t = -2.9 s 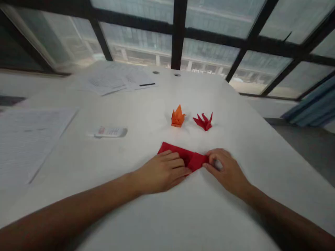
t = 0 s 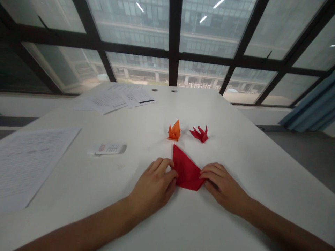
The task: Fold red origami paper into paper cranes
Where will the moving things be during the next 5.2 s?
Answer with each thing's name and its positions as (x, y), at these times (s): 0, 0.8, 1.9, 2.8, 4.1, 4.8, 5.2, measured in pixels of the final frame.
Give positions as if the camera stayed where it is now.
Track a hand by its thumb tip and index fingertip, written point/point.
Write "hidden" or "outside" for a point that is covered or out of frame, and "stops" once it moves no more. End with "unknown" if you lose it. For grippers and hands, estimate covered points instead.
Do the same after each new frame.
red origami paper sheet: (186, 172) (189, 173) (187, 176) (187, 170) (194, 184) (190, 179) (190, 182)
left hand: (173, 179)/(177, 179) (181, 188)/(190, 182) (180, 187)/(184, 168) (187, 178)/(191, 186) (184, 181)/(181, 191) (171, 175)/(184, 169) (179, 182)/(179, 179)
right hand: (206, 181)/(199, 180) (205, 180)/(197, 179) (205, 179)/(208, 181) (199, 204)/(192, 191) (204, 172)/(200, 167) (210, 179)/(200, 180) (204, 182)/(199, 183)

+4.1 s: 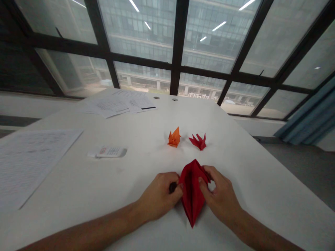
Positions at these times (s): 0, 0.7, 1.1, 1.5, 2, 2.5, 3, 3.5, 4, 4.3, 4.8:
red origami paper sheet: (193, 190) (188, 185) (189, 189) (189, 190) (189, 189) (189, 187) (189, 187) (188, 187) (188, 187) (188, 187) (186, 186)
left hand: (183, 187)/(179, 196) (170, 180)/(183, 175) (177, 187)/(177, 185) (179, 192)/(189, 181) (180, 195)/(189, 178) (177, 191)/(189, 178) (177, 191)/(188, 179) (176, 191)/(188, 179) (178, 191)/(191, 187) (179, 191)/(191, 185) (177, 194)/(188, 174)
right hand: (202, 178)/(198, 173) (208, 185)/(198, 186) (202, 189)/(198, 190) (199, 190)/(189, 178) (199, 189)/(190, 176) (210, 188)/(198, 179) (210, 183)/(199, 175) (206, 185)/(196, 181) (199, 185)/(197, 177) (199, 193)/(198, 192) (196, 201)/(187, 191)

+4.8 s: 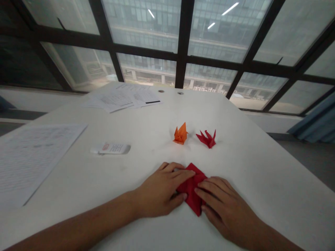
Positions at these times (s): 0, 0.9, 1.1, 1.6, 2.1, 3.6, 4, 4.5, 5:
red origami paper sheet: (194, 188) (194, 187) (194, 187) (192, 187) (191, 192) (192, 198) (189, 197) stops
left hand: (184, 196)/(196, 175) (179, 182)/(191, 179) (183, 185)/(193, 179) (186, 182)/(192, 168) (186, 185)/(191, 165) (186, 195)/(185, 190) (183, 187)/(184, 189) (175, 180)/(175, 184) (182, 183)/(190, 174)
right hand: (205, 205)/(195, 193) (205, 208)/(193, 200) (204, 210)/(194, 201) (201, 220)/(189, 204) (202, 230)/(188, 215) (203, 228)/(190, 207) (203, 226)/(190, 207) (204, 226)/(191, 206) (207, 221)/(192, 206)

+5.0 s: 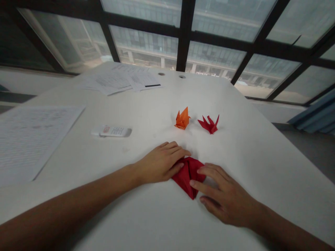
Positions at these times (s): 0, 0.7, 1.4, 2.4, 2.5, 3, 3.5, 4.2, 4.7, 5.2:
red origami paper sheet: (188, 175) (189, 176) (188, 175) (190, 176) (190, 176) (190, 176) (190, 172) (188, 169) (186, 170) (184, 169)
left hand: (182, 165)/(190, 157) (186, 172)/(175, 172) (182, 194)/(182, 174) (182, 171)/(180, 175) (181, 172)/(178, 174) (179, 171)/(170, 170) (176, 166)/(181, 159) (187, 153)/(183, 156) (187, 142)/(181, 153) (183, 144)/(179, 149)
right hand: (204, 197)/(191, 184) (204, 192)/(198, 183) (206, 188)/(199, 173) (206, 190)/(201, 167) (206, 191)/(202, 165) (207, 191)/(208, 160) (205, 196)/(195, 180) (202, 202)/(194, 186) (200, 205)/(191, 186) (199, 208)/(191, 191)

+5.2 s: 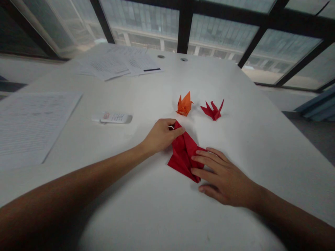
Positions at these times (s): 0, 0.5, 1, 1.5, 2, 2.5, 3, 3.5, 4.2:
red origami paper sheet: (186, 154) (186, 155) (186, 155) (190, 156) (193, 158) (193, 158) (193, 158) (194, 158) (196, 160)
left hand: (185, 130)/(181, 135) (185, 130)/(181, 136) (182, 130)/(188, 127) (172, 150)/(181, 147) (179, 153)/(181, 152) (179, 145)/(174, 146) (182, 151)/(178, 153) (183, 156)/(185, 153) (182, 166)/(184, 172)
right hand: (200, 189)/(193, 174) (200, 190)/(190, 171) (200, 188)/(194, 173) (207, 171)/(206, 174) (209, 172)/(209, 175) (210, 171)/(212, 175) (208, 168)/(210, 173) (208, 169)/(209, 173) (205, 171)/(203, 172)

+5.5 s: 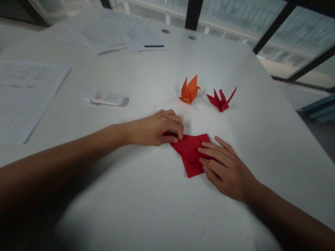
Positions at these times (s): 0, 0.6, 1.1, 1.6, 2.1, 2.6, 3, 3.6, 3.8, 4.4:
red origami paper sheet: (193, 153) (195, 156) (197, 166) (197, 163) (194, 163) (197, 160) (213, 143) (200, 156) (201, 156) (197, 157)
left hand: (175, 140)/(179, 143) (193, 172)/(204, 146) (187, 173)/(203, 138) (189, 162)/(196, 137) (189, 157)/(183, 146) (192, 155)/(194, 136) (188, 142)/(191, 120) (191, 175)/(198, 160) (190, 184)/(195, 163) (189, 165)/(203, 141)
right hand: (207, 168)/(201, 167) (202, 171)/(200, 167) (208, 155)/(204, 145) (210, 153)/(207, 143) (208, 156)/(208, 142) (200, 166)/(201, 160) (222, 149)/(222, 146) (199, 176)/(196, 163) (214, 149)/(215, 136) (208, 154)/(212, 153)

